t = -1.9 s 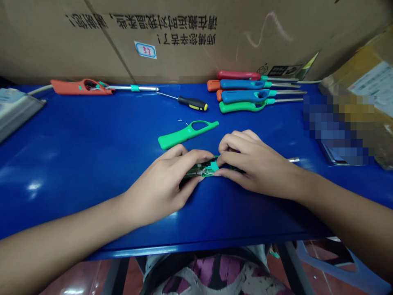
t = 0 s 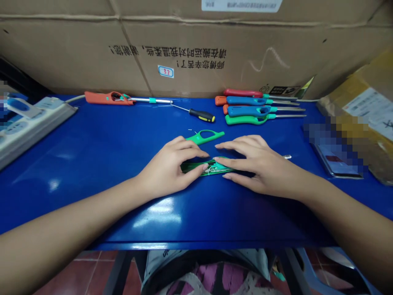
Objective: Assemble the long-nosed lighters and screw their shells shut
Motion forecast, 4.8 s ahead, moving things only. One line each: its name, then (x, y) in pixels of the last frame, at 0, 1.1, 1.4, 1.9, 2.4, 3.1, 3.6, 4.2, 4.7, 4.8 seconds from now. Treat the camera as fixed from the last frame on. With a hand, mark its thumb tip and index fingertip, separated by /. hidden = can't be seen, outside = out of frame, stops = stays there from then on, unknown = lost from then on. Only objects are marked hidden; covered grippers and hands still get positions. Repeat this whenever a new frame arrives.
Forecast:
green long-nosed lighter: (212, 168) (213, 163) (213, 163) (217, 163) (217, 163) (214, 163) (218, 166) (216, 164) (216, 159) (216, 158)
green lighter shell half: (199, 138) (199, 138) (199, 138) (199, 138) (199, 138) (192, 140) (212, 159) (209, 161) (209, 157) (210, 156)
left hand: (208, 165)/(211, 158) (205, 160)/(211, 157) (198, 161)/(218, 159) (210, 166)/(222, 159) (209, 167)/(219, 160) (185, 148)/(187, 136) (195, 167)/(202, 157) (191, 169)/(199, 160) (198, 167)/(202, 157) (201, 166)/(204, 159)
right hand: (228, 176)/(214, 163) (220, 162)/(220, 158) (219, 163)/(221, 159) (219, 162)/(221, 157) (222, 164)/(223, 157) (240, 145)/(238, 148) (231, 166)/(222, 139) (223, 167)/(215, 155) (229, 162)/(219, 155) (231, 161)/(222, 156)

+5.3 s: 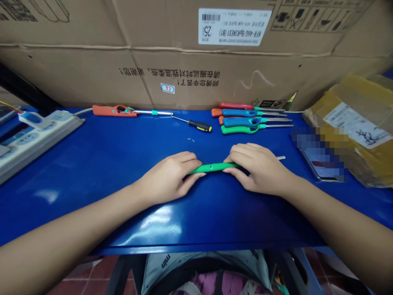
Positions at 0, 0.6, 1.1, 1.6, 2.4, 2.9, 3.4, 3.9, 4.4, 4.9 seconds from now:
green long-nosed lighter: (215, 168) (214, 167) (225, 165) (218, 163) (217, 160) (217, 162) (216, 167) (219, 160) (224, 165) (226, 168)
green lighter shell half: (210, 166) (211, 165) (219, 164) (212, 162) (212, 159) (211, 162) (209, 167) (216, 163) hidden hidden
left hand: (205, 174)/(206, 173) (211, 162)/(212, 166) (209, 176)/(214, 165) (203, 172)/(209, 166) (201, 167)/(203, 164) (208, 170)/(206, 171) (205, 152)/(210, 162) (210, 168)/(210, 166) (209, 164)/(211, 158) (206, 169)/(210, 161)
right hand: (225, 168)/(225, 167) (221, 174)/(213, 162) (228, 172)/(224, 164) (226, 167)/(219, 162) (230, 165)/(225, 161) (225, 164)/(220, 159) (215, 175)/(210, 158) (226, 162)/(224, 162) (223, 153)/(216, 148) (196, 129)/(198, 125)

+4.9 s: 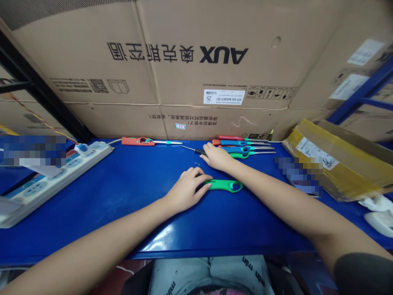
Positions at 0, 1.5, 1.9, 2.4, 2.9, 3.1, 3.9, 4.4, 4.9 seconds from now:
green long-nosed lighter: (226, 185) (228, 185) (228, 185) (228, 185) (228, 185) (228, 185) (228, 185) (229, 185) (233, 193)
black and yellow screwdriver: (199, 152) (229, 159) (228, 156) (243, 154) (236, 157) (236, 158) (235, 159) (239, 157) (229, 168)
small silver screw: (196, 163) (196, 162) (201, 162) (211, 179) (209, 180) (209, 180) (209, 181) (215, 179) (213, 187)
left hand: (211, 185)/(213, 180) (198, 164)/(196, 162) (203, 161)/(199, 163) (211, 178)/(208, 183) (213, 181)/(210, 185) (212, 181)/(209, 184) (212, 180)/(210, 184) (212, 192)/(213, 180) (219, 204)/(218, 192)
right hand: (202, 156)/(203, 152) (230, 157)/(228, 166) (231, 156)/(231, 160) (250, 141)/(244, 150) (247, 147)/(242, 154) (247, 148)/(241, 153) (246, 151)/(241, 155) (252, 145)/(244, 153) (237, 162)/(234, 164)

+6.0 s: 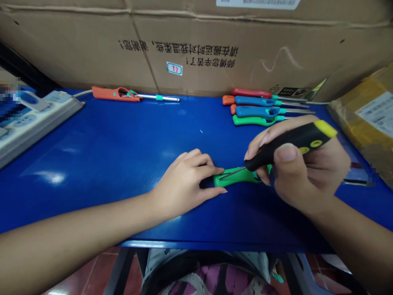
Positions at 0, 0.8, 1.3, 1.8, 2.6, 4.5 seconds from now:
black and yellow screwdriver: (271, 152) (265, 149) (266, 155) (279, 171) (273, 161) (271, 167)
right hand: (272, 147)/(266, 150) (263, 160)/(288, 105) unknown

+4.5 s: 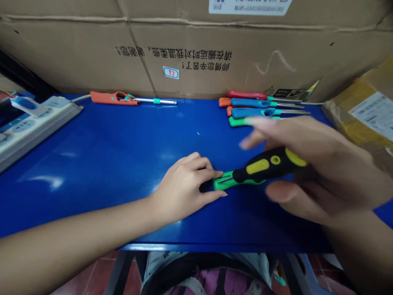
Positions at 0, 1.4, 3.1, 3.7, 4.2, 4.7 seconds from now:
green long-nosed lighter: (241, 182) (225, 183) (242, 181) (244, 179) (241, 178) (246, 176)
black and yellow screwdriver: (258, 167) hidden (247, 165) (242, 160) (240, 158) (278, 133)

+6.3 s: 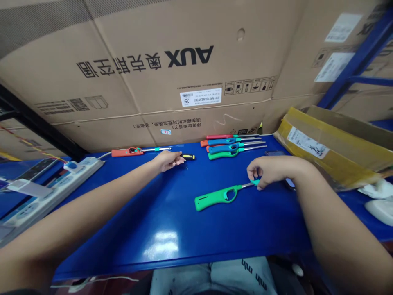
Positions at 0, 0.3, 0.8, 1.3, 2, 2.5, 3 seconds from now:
green long-nosed lighter: (223, 196) (218, 195) (199, 178) (199, 183) stops
right hand: (260, 189)/(254, 183) (250, 185)/(251, 180) (223, 169)/(223, 169) (215, 181)/(213, 182) (215, 185)/(216, 185) (215, 189)/(215, 194) (214, 184)/(212, 188)

